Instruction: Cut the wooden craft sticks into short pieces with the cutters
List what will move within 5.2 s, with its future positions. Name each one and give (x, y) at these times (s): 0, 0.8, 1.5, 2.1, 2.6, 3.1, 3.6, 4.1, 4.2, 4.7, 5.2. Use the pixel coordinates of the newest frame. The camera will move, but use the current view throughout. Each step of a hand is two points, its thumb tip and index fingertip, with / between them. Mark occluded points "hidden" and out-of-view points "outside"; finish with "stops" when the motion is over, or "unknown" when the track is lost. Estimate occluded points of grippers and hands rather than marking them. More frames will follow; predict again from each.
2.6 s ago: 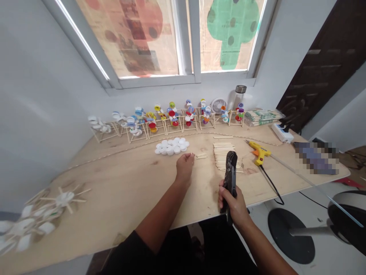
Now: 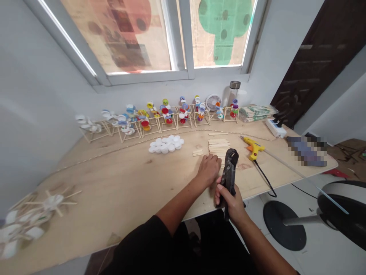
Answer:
black hand cutters: (229, 177) (209, 171) (200, 182) (193, 180) (194, 185) (197, 171) (201, 171) (201, 172) (201, 173) (198, 188) (187, 196)
long wooden craft stick: (220, 167) (193, 187) (183, 203) (176, 194) (159, 191) (179, 192) (183, 191) (182, 192) (181, 192) (151, 189) (166, 185)
short wooden stick piece: hidden (185, 194) (174, 216) (167, 207) (154, 199) (170, 205) (175, 202) (173, 204) (173, 202) (147, 194) hidden
left hand: (220, 167)/(220, 168) (190, 196)/(187, 198) (180, 209)/(187, 211) (172, 202)/(177, 206) (160, 191)/(166, 195) (175, 199)/(180, 203) (178, 197)/(186, 200) (179, 198)/(184, 203) (178, 198)/(182, 204) (150, 192)/(156, 197) (159, 192)/(162, 204)
right hand: (219, 184)/(217, 184) (196, 184)/(198, 179) (185, 196)/(190, 192) (178, 197)/(183, 187) (181, 200)/(184, 189) (183, 186)/(187, 178) (187, 186)/(191, 177) (187, 186)/(192, 177) (186, 187)/(191, 177) (186, 204)/(189, 193) (181, 218)/(181, 206)

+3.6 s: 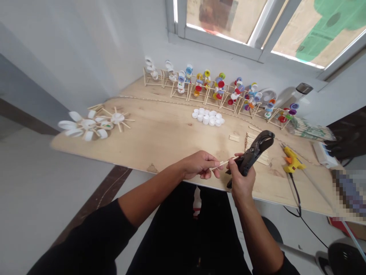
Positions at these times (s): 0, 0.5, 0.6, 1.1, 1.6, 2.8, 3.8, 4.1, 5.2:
black hand cutters: (252, 155) (251, 155) (251, 156) (246, 167) (231, 169) (227, 164) (226, 158) stops
long wooden craft stick: (225, 163) (225, 163) (225, 163) (213, 145) (230, 148) (231, 148) (231, 143) (232, 143) (236, 143)
short wooden stick piece: (215, 168) (214, 168) (216, 167) (208, 148) hidden hidden hidden hidden (224, 139)
left hand: (223, 165)/(223, 171) (224, 166)/(222, 173) (224, 166)/(222, 173) (213, 147)/(213, 154) (222, 150)/(220, 162) (224, 149)/(218, 157) (222, 143)/(220, 150) (224, 144)/(223, 148) (231, 142)/(225, 144)
right hand: (232, 160)/(236, 155) (231, 160)/(236, 156) (231, 161)/(236, 156) (231, 174)/(232, 167) (222, 183)/(221, 174) (219, 175)/(217, 175) (219, 166)/(220, 173) stops

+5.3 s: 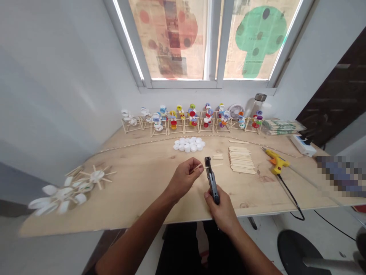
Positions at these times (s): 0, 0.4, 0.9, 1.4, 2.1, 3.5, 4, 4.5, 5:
black hand cutters: (212, 180) (212, 180) (210, 182) (211, 186) (214, 197) (214, 201) (213, 202) (212, 201) (210, 198)
long wooden craft stick: (210, 167) (211, 166) (209, 167) (210, 170) (210, 180) (210, 183) (212, 185) (211, 184) (209, 180)
short wooden stick piece: (197, 167) hidden hidden hidden hidden (197, 186) (198, 188) (197, 188) hidden
left hand: (205, 169)/(202, 172) (201, 171)/(204, 171) (199, 173)/(203, 171) (201, 177)/(203, 177) (201, 187)/(205, 186) (201, 189)/(202, 193) (200, 191)/(202, 194) (198, 190)/(204, 191) (196, 187)/(199, 186)
right hand: (206, 194)/(208, 198) (206, 194)/(208, 197) (204, 200)/(206, 198) (207, 205)/(208, 201) (211, 214)/(212, 207) (210, 221)/(210, 213) (211, 217)/(212, 213) (209, 214)/(213, 215) (206, 213)/(211, 215)

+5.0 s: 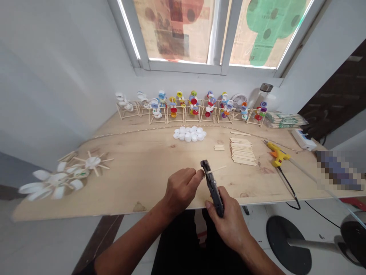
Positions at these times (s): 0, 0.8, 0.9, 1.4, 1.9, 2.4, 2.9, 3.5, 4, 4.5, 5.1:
black hand cutters: (213, 188) (213, 191) (213, 190) (212, 187) (213, 187) (213, 188) (210, 183) (211, 183) (211, 182) (208, 177) (231, 176)
long wooden craft stick: (213, 170) (213, 174) (213, 174) (212, 170) (212, 170) (212, 171) (210, 167) (210, 166) (211, 167) (200, 167) (203, 172)
left hand: (200, 177)/(203, 176) (204, 180)/(203, 187) (203, 178)/(202, 186) (201, 177)/(203, 176) (202, 178)/(206, 177) (204, 176)/(203, 183) (200, 176)/(202, 173) (201, 174)/(203, 177) (200, 172)/(199, 180) (199, 168)/(197, 177) (201, 167)/(203, 169)
right hand: (209, 202)/(214, 204) (212, 204)/(214, 203) (211, 204)/(215, 205) (209, 200)/(214, 204) (210, 200)/(213, 201) (211, 202)/(214, 201) (208, 198)/(212, 199) (208, 196)/(214, 200) (209, 197)/(211, 196) (207, 192)/(211, 195) (221, 184)/(222, 186)

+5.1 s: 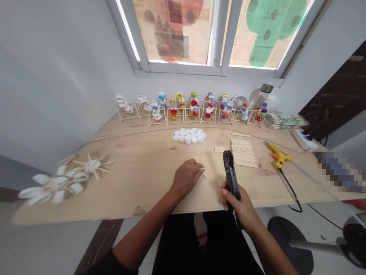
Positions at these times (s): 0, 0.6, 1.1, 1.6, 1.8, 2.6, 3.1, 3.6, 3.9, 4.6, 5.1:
black hand cutters: (232, 180) (233, 179) (233, 178) (233, 179) (233, 178) (240, 180) (240, 180) (240, 179) (239, 180) (238, 181) (254, 185)
long wooden craft stick: (204, 175) (204, 176) (204, 174) (204, 174) (204, 174) (216, 162) (221, 152) stops
short wooden stick piece: (201, 169) (200, 168) (199, 167) (198, 167) hidden hidden hidden (216, 147) (206, 148) (207, 160) (211, 163)
left hand: (202, 170)/(204, 172) (202, 174)/(206, 175) (200, 169)/(203, 170) (198, 170)/(197, 172) (201, 176)/(201, 172) (212, 164)/(211, 162) (218, 153)/(218, 152) (217, 150)/(217, 148) (206, 148)/(210, 151) (212, 160)/(210, 159) (217, 164)/(214, 166)
right hand: (222, 188)/(223, 189) (225, 186)/(225, 188) (225, 187)/(224, 187) (225, 187)/(225, 188) (225, 188)/(224, 188) (231, 186)/(229, 185) (231, 185)/(228, 186) (231, 184)/(229, 185) (230, 184)/(228, 185) (228, 188)/(227, 186) (244, 189)/(240, 185)

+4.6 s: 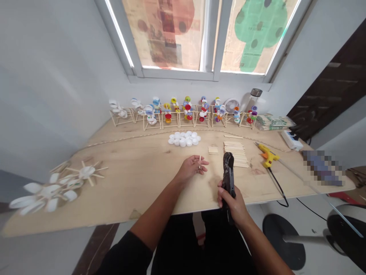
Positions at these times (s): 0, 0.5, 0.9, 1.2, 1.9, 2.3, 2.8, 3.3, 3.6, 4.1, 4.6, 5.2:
black hand cutters: (228, 181) (243, 184) (247, 181) (251, 179) (247, 177) (233, 160) (228, 159) (227, 160) (227, 160) (227, 160) (226, 160) (217, 172)
short wooden stick piece: (200, 162) (204, 164) hidden hidden hidden (208, 178) (204, 183) (204, 183) (203, 183) (202, 183) (197, 177) (182, 164)
long wooden craft stick: (236, 164) (236, 164) (236, 164) (236, 164) (224, 167) (214, 174) (210, 173) (209, 174) (208, 174) (208, 174) (201, 170) (184, 159)
left hand: (205, 162)/(203, 161) (209, 166)/(207, 167) (228, 166)/(229, 169) (233, 164)/(232, 167) (219, 169)/(218, 172) (212, 178)/(208, 180) (208, 178)/(210, 183) (208, 178)/(211, 183) (207, 179)/(210, 183) (207, 178)/(210, 183) (202, 174)/(204, 179) (186, 163)/(189, 167)
right hand: (219, 188)/(219, 186) (233, 188)/(230, 185) (238, 185)/(234, 181) (243, 182)/(239, 180) (238, 179)/(235, 178) (222, 169)/(222, 163) (214, 170)/(217, 164) (214, 170)/(216, 165) (213, 171)/(216, 166) (213, 171)/(216, 166) (213, 170)/(216, 165) (211, 186)/(211, 178)

